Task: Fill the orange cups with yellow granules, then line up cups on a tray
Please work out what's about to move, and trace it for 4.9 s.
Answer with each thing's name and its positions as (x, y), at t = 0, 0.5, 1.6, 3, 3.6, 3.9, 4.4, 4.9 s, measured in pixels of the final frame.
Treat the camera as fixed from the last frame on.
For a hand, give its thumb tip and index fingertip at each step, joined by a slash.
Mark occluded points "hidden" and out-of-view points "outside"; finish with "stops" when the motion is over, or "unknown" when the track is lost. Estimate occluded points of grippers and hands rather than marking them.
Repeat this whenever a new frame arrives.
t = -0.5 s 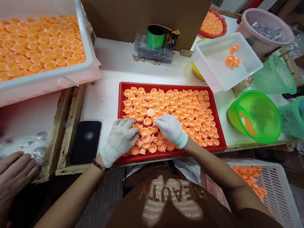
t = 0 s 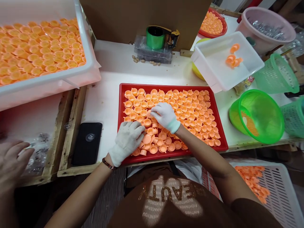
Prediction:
left hand: (144, 132)/(143, 131) (144, 131)/(144, 130) (150, 110)/(151, 113) (142, 131)/(139, 130) (149, 126)/(148, 126) (152, 126)/(152, 125) (140, 142)/(138, 142) (136, 142)/(135, 142)
right hand: (152, 112)/(152, 114) (152, 114)/(152, 117) (162, 119)/(166, 121) (161, 130)/(161, 132) (162, 120)/(160, 121) (161, 127)/(165, 127) (153, 134)/(154, 134) (155, 131)/(156, 134)

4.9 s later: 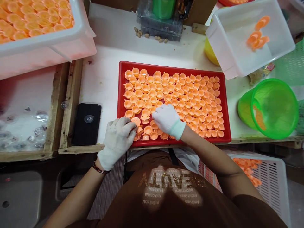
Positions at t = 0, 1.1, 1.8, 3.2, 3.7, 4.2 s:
left hand: (136, 127)/(134, 127) (123, 116)/(121, 117) (128, 131)/(128, 129) (152, 134)/(152, 133) (192, 132)/(199, 128) (185, 129)/(189, 114)
right hand: (156, 118)/(157, 120) (142, 127)/(142, 128) (138, 115)/(140, 117) (214, 128)/(210, 128) unknown

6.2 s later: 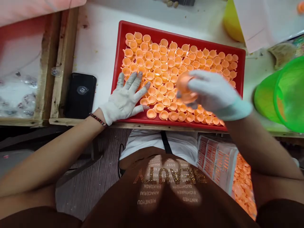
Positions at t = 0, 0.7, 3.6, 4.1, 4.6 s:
small bunch of orange cups: (301, 8) (301, 8) (160, 130) (162, 149) (168, 140)
handful of orange cups: (187, 87) (145, 113) hidden hidden hidden
orange plastic cup: hidden hidden hidden (132, 131) (123, 110)
left hand: (147, 106)/(148, 85) (124, 101)/(127, 97) (154, 151)/(154, 137) (135, 138)/(132, 125) (131, 109)/(128, 109)
right hand: (188, 81)/(181, 85) (142, 109)/(150, 111) (159, 134)/(163, 131) (151, 155)/(151, 151) (166, 138)/(165, 139)

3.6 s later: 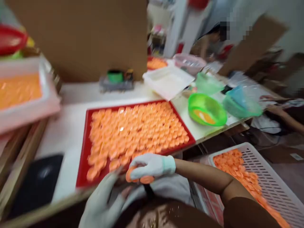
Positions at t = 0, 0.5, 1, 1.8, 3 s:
small bunch of orange cups: (139, 177) (149, 207) (152, 185) (147, 188) (129, 158)
orange plastic cup: hidden (106, 191) (95, 174) hidden hidden
left hand: (131, 198)/(130, 185) (109, 196)/(106, 183) (104, 168)/(101, 171) (111, 170)/(108, 174) (109, 166)/(109, 167)
right hand: (129, 176)/(134, 173) (131, 208)/(133, 205) (141, 180)/(143, 182) (141, 195)/(136, 185) (125, 167)/(127, 164)

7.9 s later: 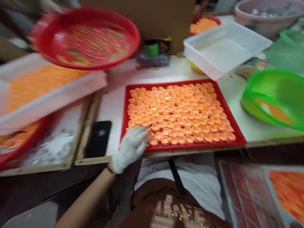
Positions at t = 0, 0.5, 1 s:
left hand: (148, 139)/(151, 133) (156, 143)/(158, 135) (154, 147)/(153, 139)

